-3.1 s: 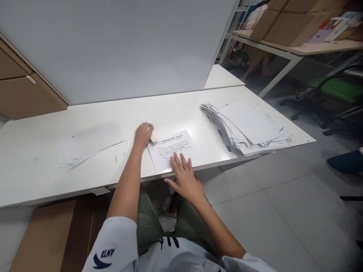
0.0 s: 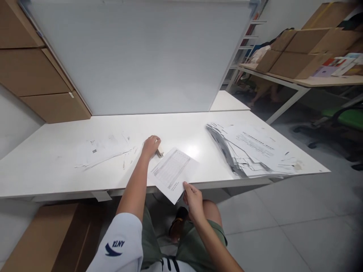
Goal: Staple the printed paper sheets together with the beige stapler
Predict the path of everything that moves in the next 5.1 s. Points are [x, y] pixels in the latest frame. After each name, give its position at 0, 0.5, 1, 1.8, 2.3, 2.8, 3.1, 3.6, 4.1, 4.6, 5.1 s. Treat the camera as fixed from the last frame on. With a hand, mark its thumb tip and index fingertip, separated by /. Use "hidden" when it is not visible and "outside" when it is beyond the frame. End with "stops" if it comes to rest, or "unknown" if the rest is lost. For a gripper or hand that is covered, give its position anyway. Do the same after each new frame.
beige stapler: [158, 150] [159, 150] [160, 151] [159, 146] [161, 143] [161, 144] [162, 143] [160, 143] stops
printed sheets with table form: [174, 175] [162, 176] [156, 176] [157, 167] [159, 165] [161, 163] [158, 160] [159, 161] [151, 161] stops
left hand: [159, 140]/[161, 141] [159, 141]/[161, 142] [160, 141]/[162, 142] [161, 137]/[161, 139] [169, 133]/[165, 128] [167, 132]/[166, 128] [164, 131]/[166, 129] [166, 131]/[167, 131] [119, 143]/[112, 137] stops
right hand: [185, 181]/[188, 194] [167, 186]/[177, 201] [170, 178]/[166, 174] [162, 161]/[168, 149] [165, 156]/[174, 146] [165, 154]/[174, 145] stops

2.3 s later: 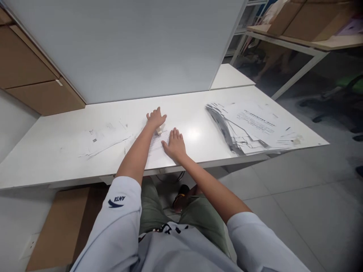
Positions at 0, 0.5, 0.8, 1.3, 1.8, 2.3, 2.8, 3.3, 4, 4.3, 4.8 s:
printed sheets with table form: [158, 150] [159, 148] [157, 145] [158, 146] [150, 147] [151, 145] [150, 145] [150, 145] [150, 146] [153, 146] [168, 158]
left hand: [166, 118]/[161, 112] [164, 117]/[162, 113] [161, 116]/[163, 114] [163, 116]/[164, 116] [117, 131]/[109, 126] [122, 131]/[110, 126] [119, 131]/[109, 127] [119, 131]/[109, 126] [116, 132]/[115, 130] [119, 138]/[119, 137] [119, 136]/[116, 133]

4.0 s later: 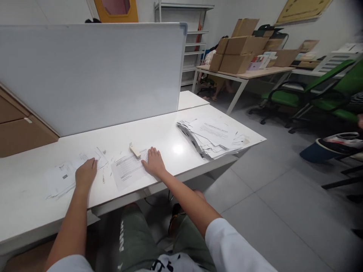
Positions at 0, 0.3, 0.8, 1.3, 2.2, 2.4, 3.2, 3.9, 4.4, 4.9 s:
printed sheets with table form: [132, 169] [135, 169] [150, 177] [326, 133] [216, 136] stops
printed sheets with QR code: [73, 173] [73, 173] [73, 173] [77, 170] [77, 174] [78, 177] [152, 178] [158, 167] [161, 167] [160, 162]
left hand: [95, 160]/[95, 159] [98, 167]/[99, 166] [98, 165]/[95, 162] [104, 164]/[102, 159] [98, 163]/[96, 165] [102, 168]/[100, 168] [134, 163]/[135, 154] [134, 155]/[137, 149] stops
right hand: [142, 160]/[150, 149] [144, 162]/[151, 151] [162, 193]/[156, 182] [301, 162]/[285, 139] [167, 183]/[163, 175] [149, 225]/[146, 213] [176, 170]/[171, 161] [176, 158]/[174, 148] [180, 157]/[177, 147] [181, 156]/[179, 147]

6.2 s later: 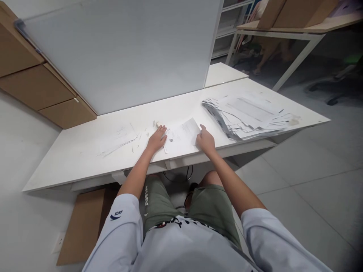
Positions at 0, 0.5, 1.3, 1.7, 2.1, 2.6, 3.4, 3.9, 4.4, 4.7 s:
printed sheets with QR code: [182, 136] [181, 136] [180, 135] [180, 135] [180, 135] [188, 129] [241, 109] stops
white sheets with faint print: [116, 138] [116, 138] [116, 138] [116, 138] [116, 138] [116, 138] [116, 138] [116, 138] [114, 146] [118, 142]
left hand: [165, 136]/[166, 128] [166, 137]/[166, 128] [166, 137]/[165, 126] [166, 137]/[166, 125] [166, 136]/[166, 125] [163, 134]/[158, 122] [165, 135]/[160, 124] stops
right hand: [201, 135]/[201, 125] [198, 134]/[198, 126] [197, 133]/[197, 126] [197, 133]/[196, 126] [197, 133]/[196, 126] [206, 130]/[206, 124] [247, 124]/[267, 110] [217, 112]/[228, 108] [126, 147]/[125, 141] [130, 139]/[131, 142]

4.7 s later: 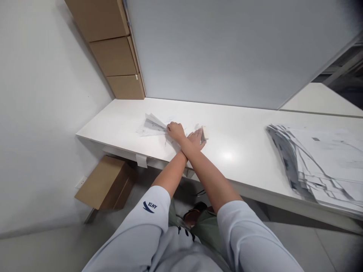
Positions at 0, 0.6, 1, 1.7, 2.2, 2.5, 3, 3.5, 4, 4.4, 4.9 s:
beige stapler: [204, 134] [203, 136] [201, 134] [201, 127] [201, 131] [201, 131] [203, 129] [203, 131] stops
white sheets with faint print: [156, 125] [155, 125] [239, 140] [222, 153] [226, 149] [227, 152] [227, 149] [225, 155] [229, 160] [227, 158] [224, 155]
left hand: [204, 142]/[203, 128] [204, 141]/[207, 128] [202, 142]/[207, 130] [201, 133]/[207, 124] [202, 136]/[206, 125] [201, 138]/[207, 126] [201, 137]/[207, 126] [204, 143]/[208, 130] [205, 141]/[207, 129] [204, 141]/[207, 130] [202, 139]/[206, 130]
right hand: [168, 127]/[166, 130] [164, 133]/[164, 134] [220, 148]/[218, 151] [215, 158]/[217, 161] [216, 156]/[222, 156] [222, 157]/[226, 149] [207, 138]/[203, 129] [207, 146]/[203, 132] [207, 148]/[206, 135] [210, 147]/[209, 148] [212, 154]/[210, 155]

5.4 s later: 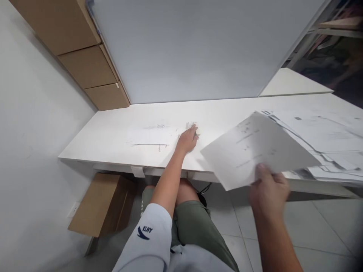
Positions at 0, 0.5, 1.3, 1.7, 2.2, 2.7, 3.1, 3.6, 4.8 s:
white sheets with faint print: [256, 150] [227, 146] [221, 157] [218, 157] [217, 152] [217, 151] [212, 147] [215, 148] [213, 150]
right hand: [258, 167]/[258, 162] [232, 160]/[230, 160] [208, 169]/[207, 155] [213, 167]/[203, 155] [212, 163]/[206, 151] [206, 161]/[199, 151] [204, 142]/[200, 136] [204, 136]/[196, 132] [200, 140]/[201, 137]

